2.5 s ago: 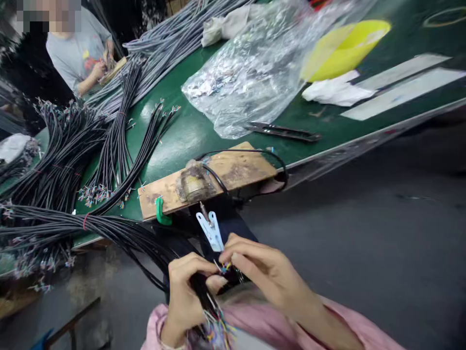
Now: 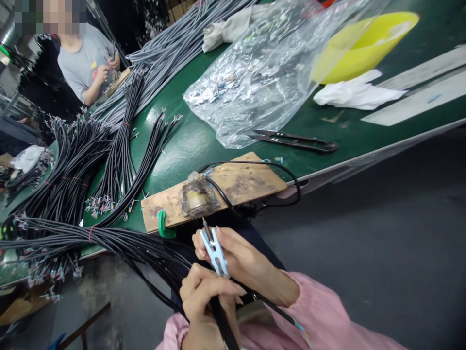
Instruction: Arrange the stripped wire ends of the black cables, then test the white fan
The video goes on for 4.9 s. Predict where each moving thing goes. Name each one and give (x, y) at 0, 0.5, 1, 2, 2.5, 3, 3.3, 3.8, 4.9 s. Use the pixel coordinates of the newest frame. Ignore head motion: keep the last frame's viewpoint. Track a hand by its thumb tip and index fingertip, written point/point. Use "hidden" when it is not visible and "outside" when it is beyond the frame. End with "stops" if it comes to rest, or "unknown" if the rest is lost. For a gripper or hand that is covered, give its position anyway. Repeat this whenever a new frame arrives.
right hand: (214, 230)/(208, 249) (242, 244)/(230, 262) (233, 299)/(237, 310) (240, 299)/(235, 312) (245, 278)/(237, 289) (240, 283)/(236, 298) (215, 229)/(201, 249) (225, 224)/(206, 249) (239, 300)/(217, 296)

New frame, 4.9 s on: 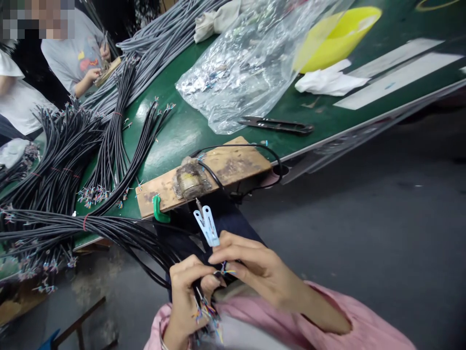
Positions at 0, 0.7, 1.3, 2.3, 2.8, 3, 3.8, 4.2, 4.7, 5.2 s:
bundle of black cables: (133, 234) (133, 234) (133, 233) (134, 232) (134, 232) (133, 235) (134, 237) (130, 244) (128, 243) (126, 243)
left hand: (220, 276)/(227, 280) (218, 272)/(223, 260) (217, 284)/(227, 296) (219, 251)/(229, 257) (219, 261)/(226, 267) (215, 258)/(218, 259) (223, 276)/(222, 277) (234, 281)/(235, 281) unknown
right hand: (229, 265)/(210, 266) (224, 258)/(221, 271) (234, 271)/(218, 273) (204, 206)/(195, 224) (232, 215)/(218, 227) (248, 294)/(240, 284) (233, 277)/(228, 274) (232, 274)/(229, 284) unknown

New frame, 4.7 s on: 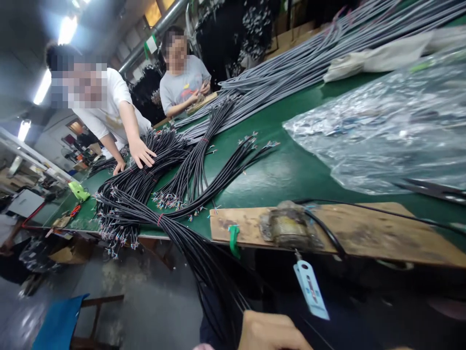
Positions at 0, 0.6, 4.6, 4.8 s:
bundle of black cables: (200, 248) (195, 247) (192, 252) (197, 250)

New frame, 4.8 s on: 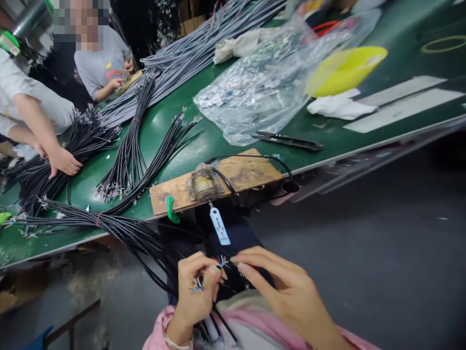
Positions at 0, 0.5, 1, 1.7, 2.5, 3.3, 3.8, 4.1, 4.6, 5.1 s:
left hand: (217, 262)/(225, 280) (227, 270)/(230, 283) (218, 263)/(224, 284) (220, 264)/(221, 277) (229, 279)/(230, 284) (226, 263)/(221, 268) (228, 268)/(217, 280) (224, 268)/(218, 276) (219, 266)/(205, 256) (233, 282)/(233, 267)
right hand: (236, 255)/(230, 266) (237, 257)/(227, 267) (235, 256)/(232, 272) (232, 259)/(229, 270) (236, 265)/(238, 278) (227, 234)/(220, 256) (230, 255)/(222, 261) (228, 255)/(223, 265) (227, 253)/(217, 256) (231, 256)/(234, 277)

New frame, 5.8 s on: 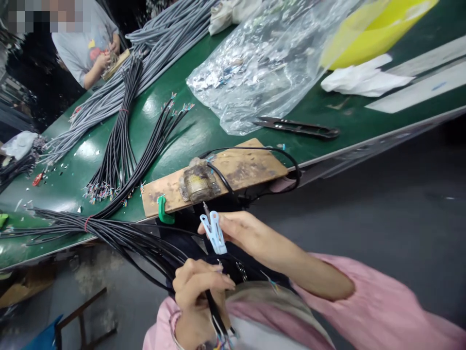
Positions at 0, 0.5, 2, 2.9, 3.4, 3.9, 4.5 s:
left hand: (217, 274)/(230, 286) (230, 300)/(243, 306) (225, 260)/(240, 264) (252, 305)/(239, 270) outside/(237, 277) (226, 289)/(224, 289) (234, 284)/(226, 285)
right hand: (214, 218)/(208, 241) (233, 274)/(217, 277) (217, 214)/(200, 238) (230, 265)/(229, 271) (233, 284)/(232, 285) (227, 271)/(216, 270) (236, 277)/(228, 287)

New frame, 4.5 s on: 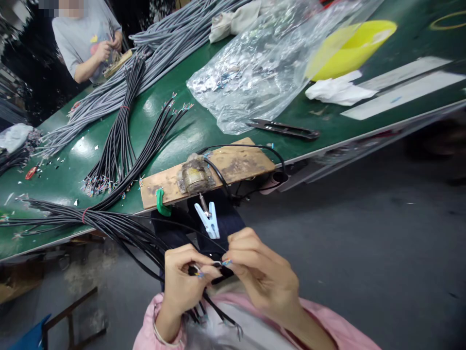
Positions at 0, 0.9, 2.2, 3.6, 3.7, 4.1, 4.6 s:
left hand: (226, 264)/(219, 269) (214, 271)/(219, 287) (218, 268)/(208, 275) (205, 253)/(210, 265) (209, 256)/(213, 269) (234, 265)/(217, 271) (211, 245)/(206, 258)
right hand: (228, 258)/(220, 267) (222, 257)/(230, 276) (226, 258)/(215, 265) (218, 250)/(212, 258) (221, 255)/(212, 260) (221, 247)/(230, 258) (211, 203)/(206, 224)

